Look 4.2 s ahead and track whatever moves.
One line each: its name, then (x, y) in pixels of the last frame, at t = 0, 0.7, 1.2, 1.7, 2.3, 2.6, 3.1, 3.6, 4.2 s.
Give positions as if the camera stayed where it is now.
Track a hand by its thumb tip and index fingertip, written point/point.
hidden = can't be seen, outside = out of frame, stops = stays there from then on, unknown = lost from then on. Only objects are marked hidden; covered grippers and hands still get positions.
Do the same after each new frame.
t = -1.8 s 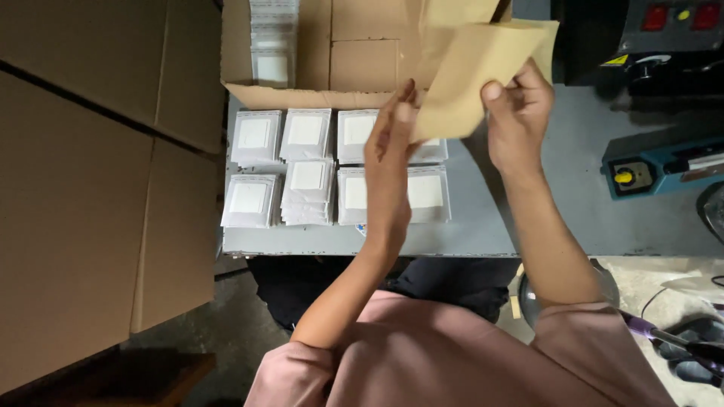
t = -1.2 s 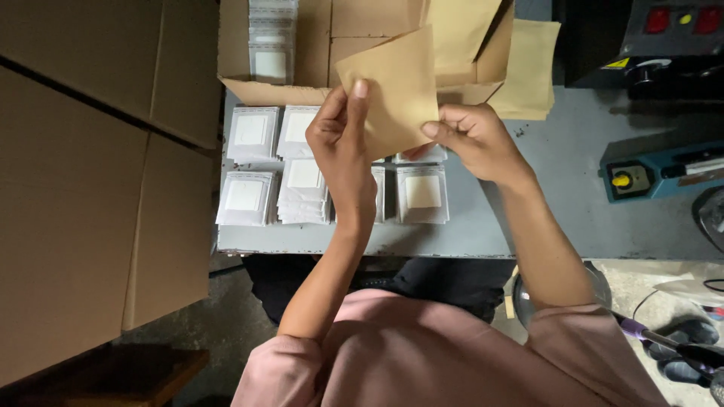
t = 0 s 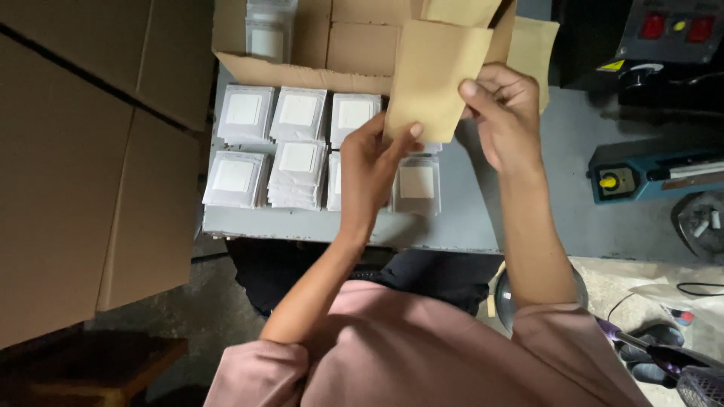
tan paper pouch: (436, 81) (451, 54) (460, 37) (462, 33) (469, 25) stops
tan paper pouch: (534, 51) (534, 51) (534, 51) (534, 51) (534, 51) (534, 51) (534, 51) (541, 71) (584, 57)

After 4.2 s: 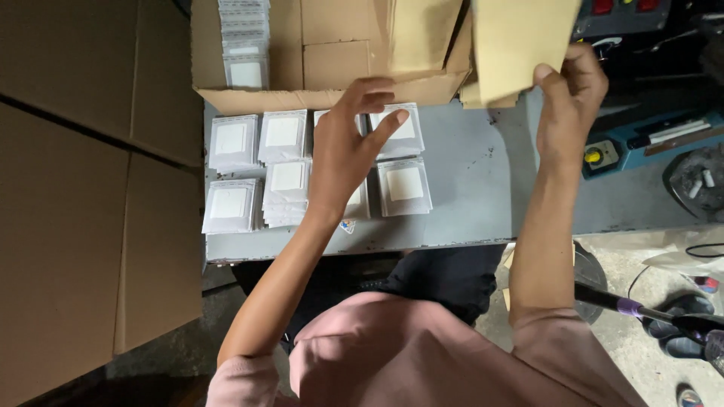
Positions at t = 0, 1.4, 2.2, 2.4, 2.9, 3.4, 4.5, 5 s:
tan paper pouch: hidden (271, 17) (323, 52) (326, 52) (350, 61) (356, 70) (356, 69) (307, 90)
left hand: (409, 114)/(389, 83) (342, 95)/(312, 53) (350, 95)/(343, 87) (352, 95)/(342, 86) (358, 102)/(349, 94) (351, 98)/(342, 90) (333, 87)/(339, 80) (346, 98)/(261, 63)
right hand: (539, 66)/(544, 68) (448, 49)/(445, 34) (413, 80)/(432, 63) (412, 84)/(427, 59) (414, 70)/(432, 69) (418, 79)/(418, 78) (434, 62)/(435, 76) (375, 131)/(371, 99)

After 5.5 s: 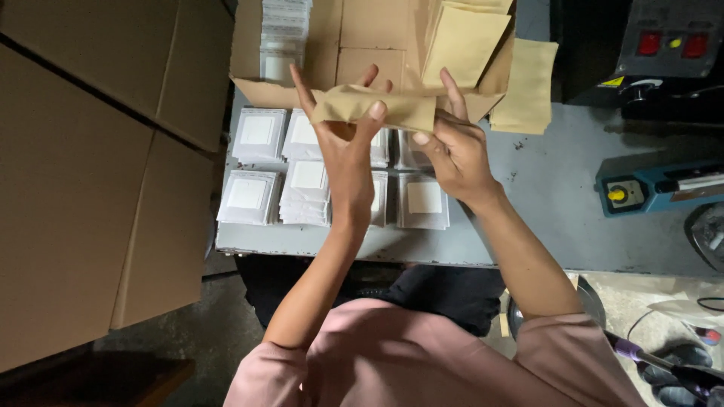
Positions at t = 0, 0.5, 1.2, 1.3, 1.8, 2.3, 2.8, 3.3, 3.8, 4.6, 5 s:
tan paper pouch: (376, 109) (405, 106) (405, 108) (403, 110) (377, 98) (337, 113) (330, 130) (338, 150) (344, 146) (338, 142) (333, 143)
white square sachet: (424, 198) (424, 198) (424, 198) (424, 198) (424, 198) (424, 198) (424, 198) (430, 203) (460, 185) (438, 166) (416, 160)
left hand: (382, 107)/(292, 66) (362, 115)/(348, 68) (346, 101)/(349, 97) (341, 99)/(344, 99) (410, 115)/(311, 65) (355, 118)/(294, 85) (347, 128)/(298, 95) (345, 152)/(302, 118) (351, 150)/(319, 117) (333, 140)/(317, 119) (342, 148)/(296, 118)
right hand: (418, 132)/(422, 147) (447, 121)/(444, 132) (450, 100)/(459, 124) (448, 102)/(455, 124) (411, 147)/(403, 119) (440, 120)/(437, 121) (436, 194)/(463, 172) (432, 212)/(457, 190) (476, 193)/(480, 185) (433, 173)/(463, 175) (415, 163)/(427, 165)

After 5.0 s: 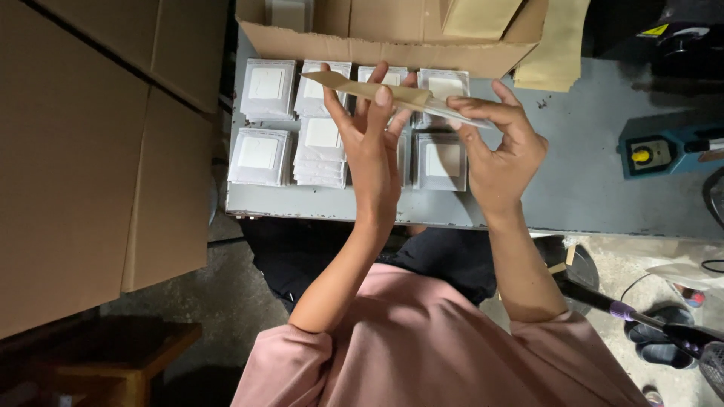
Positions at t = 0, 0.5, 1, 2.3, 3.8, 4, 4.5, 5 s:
tan paper pouch: (368, 90) (388, 94) (419, 96) hidden outside outside outside outside
left hand: (383, 94)/(323, 64) (400, 91)/(343, 73) (424, 98)/(361, 73) (464, 28)/(459, 1) outside outside outside outside
right hand: (454, 114)/(469, 115) (448, 114)/(463, 104) (459, 124)/(461, 93) outside outside outside outside outside

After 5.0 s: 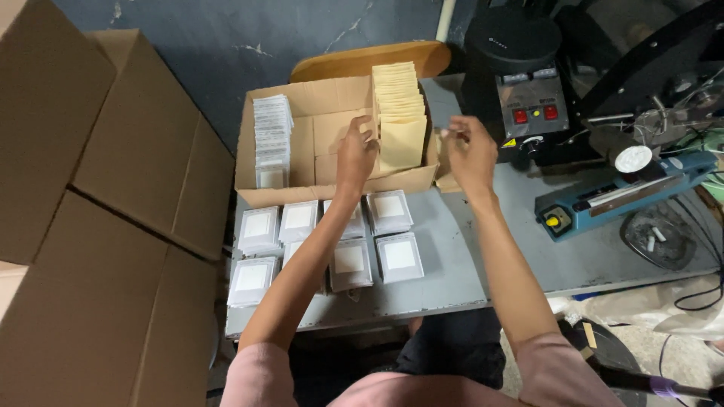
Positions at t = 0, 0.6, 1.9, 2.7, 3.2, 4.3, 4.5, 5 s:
tan paper pouch: (446, 170) (446, 170) (369, 125) (362, 156) (357, 160) (353, 153) (355, 155) (355, 161)
left hand: (374, 144)/(370, 116) (375, 143)/(369, 124) (351, 136)/(344, 114) (352, 165)/(348, 153) (343, 168)/(344, 159) (333, 159)/(338, 156) (342, 164)/(337, 153) (335, 161)/(339, 156)
right hand: (445, 135)/(451, 123) (467, 178)/(482, 176) (415, 127)/(412, 136) (405, 151)/(418, 142) (402, 150)/(410, 148) (412, 150)/(407, 153) stops

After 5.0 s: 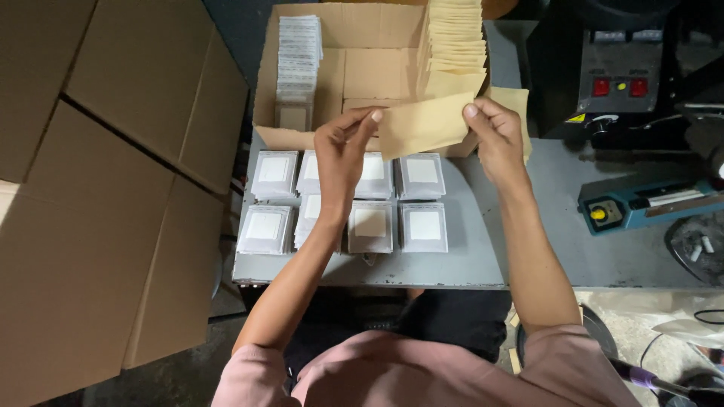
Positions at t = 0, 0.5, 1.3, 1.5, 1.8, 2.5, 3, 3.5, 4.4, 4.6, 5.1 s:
tan paper pouch: (425, 124) (429, 116) (387, 121) (380, 126) (365, 129) (356, 140) (356, 137) (367, 122) (389, 125) (389, 124) (401, 130)
white square sachet: (423, 226) (423, 226) (423, 226) (423, 226) (423, 226) (423, 226) (452, 232) (456, 124) (444, 133) (437, 136) hidden
left hand: (382, 114)/(386, 108) (391, 131)/(382, 113) (397, 116)/(311, 92) (399, 115)/(322, 87) (376, 116)/(309, 99) (363, 138)/(305, 115) (363, 135)/(306, 116) (372, 114)/(323, 107) (402, 118)/(344, 113) (405, 118)/(343, 111) (403, 119)/(359, 116)
right hand: (473, 106)/(463, 117) (479, 104)/(465, 110) (392, 167)/(400, 141) (397, 170)/(400, 139) (421, 155)/(422, 139) (430, 240)/(454, 230) (465, 243)/(475, 223) (464, 132)/(480, 121) (439, 139)/(463, 121) (440, 143)/(459, 111) (432, 142)/(462, 112)

